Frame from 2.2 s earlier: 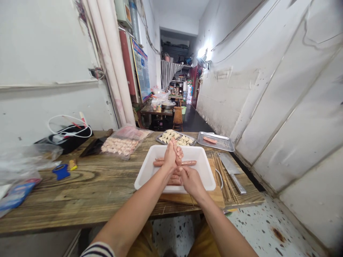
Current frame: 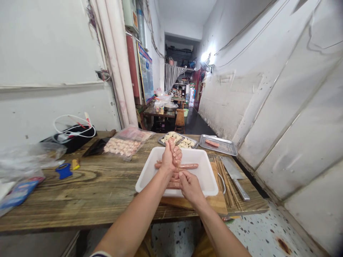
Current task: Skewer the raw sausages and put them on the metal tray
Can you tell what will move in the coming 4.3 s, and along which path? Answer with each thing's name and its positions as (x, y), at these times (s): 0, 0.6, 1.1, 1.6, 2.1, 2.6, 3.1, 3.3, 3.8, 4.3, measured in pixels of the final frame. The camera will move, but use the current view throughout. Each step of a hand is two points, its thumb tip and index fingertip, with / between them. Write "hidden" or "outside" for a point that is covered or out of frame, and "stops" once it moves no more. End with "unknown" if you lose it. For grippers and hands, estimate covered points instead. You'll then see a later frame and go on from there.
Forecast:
left hand: (167, 138)/(175, 147) (168, 138)/(176, 145) (167, 138)/(174, 148) (168, 138)/(176, 146) (170, 138)/(175, 141) (170, 140)/(173, 141) (169, 139)/(172, 143) (170, 139)/(173, 143) (163, 139)/(170, 141) (168, 140)/(175, 143)
right hand: (179, 172)/(176, 179) (180, 171)/(174, 176) (180, 170)/(174, 175) (180, 168)/(176, 174) (185, 178)/(180, 176) (183, 179)/(179, 179) (181, 175)/(176, 179) (181, 174)/(176, 180) (184, 175)/(181, 173) (185, 176)/(183, 172)

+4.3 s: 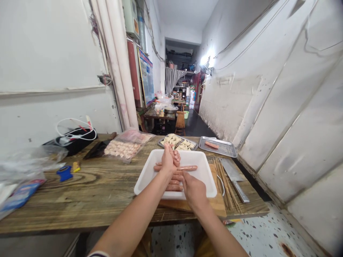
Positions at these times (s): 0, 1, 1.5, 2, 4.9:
raw pink sausage: (174, 156) (177, 153) (218, 135) (214, 145) (211, 145)
thin bamboo skewer: (182, 172) (184, 170) (230, 149) (224, 149) hidden
left hand: (166, 142)/(174, 145) (173, 139)/(178, 149) (184, 163)/(185, 162) (174, 169)/(179, 164) (182, 166)/(181, 167)
right hand: (184, 178)/(182, 174) (187, 176)/(184, 175) (228, 150)/(224, 149) (221, 149)/(222, 147) (202, 163)/(200, 163)

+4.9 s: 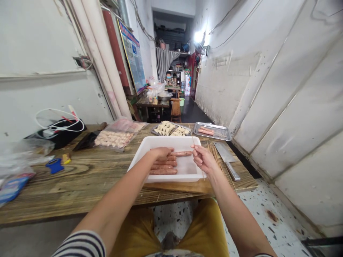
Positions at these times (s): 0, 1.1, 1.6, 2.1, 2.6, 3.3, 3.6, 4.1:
raw pink sausage: (165, 158) (159, 141) (160, 140) (161, 139) (158, 138) (161, 139) stops
thin bamboo skewer: (199, 161) (181, 192) (181, 192) (178, 190) (176, 189) (173, 192) (170, 190) (169, 187)
left hand: (175, 152)/(175, 152) (156, 131)/(157, 135) (155, 130)/(158, 134) (155, 129)/(159, 131) stops
right hand: (194, 147)/(192, 147) (171, 170)/(166, 167) (170, 170)/(163, 167) (169, 168)/(163, 171) (168, 169)/(162, 171) (166, 166)/(161, 172) (166, 166)/(159, 167) (167, 163)/(161, 166)

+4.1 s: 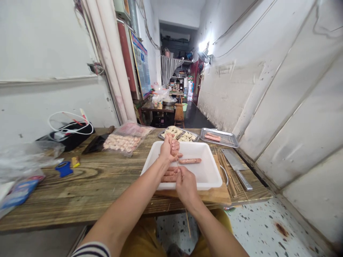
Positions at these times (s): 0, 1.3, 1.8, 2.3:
thin bamboo skewer: (183, 196) (181, 187) (182, 185) (185, 187)
right hand: (180, 170)/(173, 174) (178, 161)/(172, 163) (181, 171)/(175, 169) (181, 168)/(175, 174)

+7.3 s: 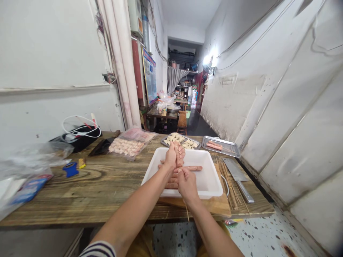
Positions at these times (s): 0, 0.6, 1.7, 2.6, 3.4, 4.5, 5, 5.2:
thin bamboo skewer: (184, 194) (190, 202) (196, 201) (189, 199) (189, 194) (185, 189) stops
right hand: (178, 169)/(174, 172) (183, 177)/(176, 177) (188, 180)/(180, 180) (186, 175)/(180, 182) stops

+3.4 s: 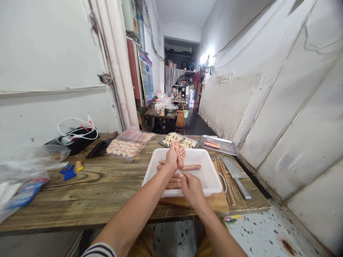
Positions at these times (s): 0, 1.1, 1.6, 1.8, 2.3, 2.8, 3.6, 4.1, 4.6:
raw pink sausage: (179, 156) (179, 156) (180, 156) (180, 156) (183, 155) (185, 152) (178, 158) stops
thin bamboo skewer: (187, 193) (183, 188) (184, 187) (184, 187) (195, 174) (198, 172) (183, 180) stops
left hand: (172, 138)/(179, 146) (172, 139)/(179, 146) (174, 139)/(181, 147) (174, 139)/(181, 147) (178, 141)/(181, 144) (180, 142)/(183, 141) (175, 139)/(180, 145) stops
right hand: (183, 175)/(177, 178) (183, 178)/(177, 183) (183, 176)/(176, 180) (183, 176)/(176, 181) (194, 174)/(189, 169) (196, 171)/(191, 172) (181, 175)/(174, 178) (180, 177)/(174, 183) (181, 181)/(174, 186)

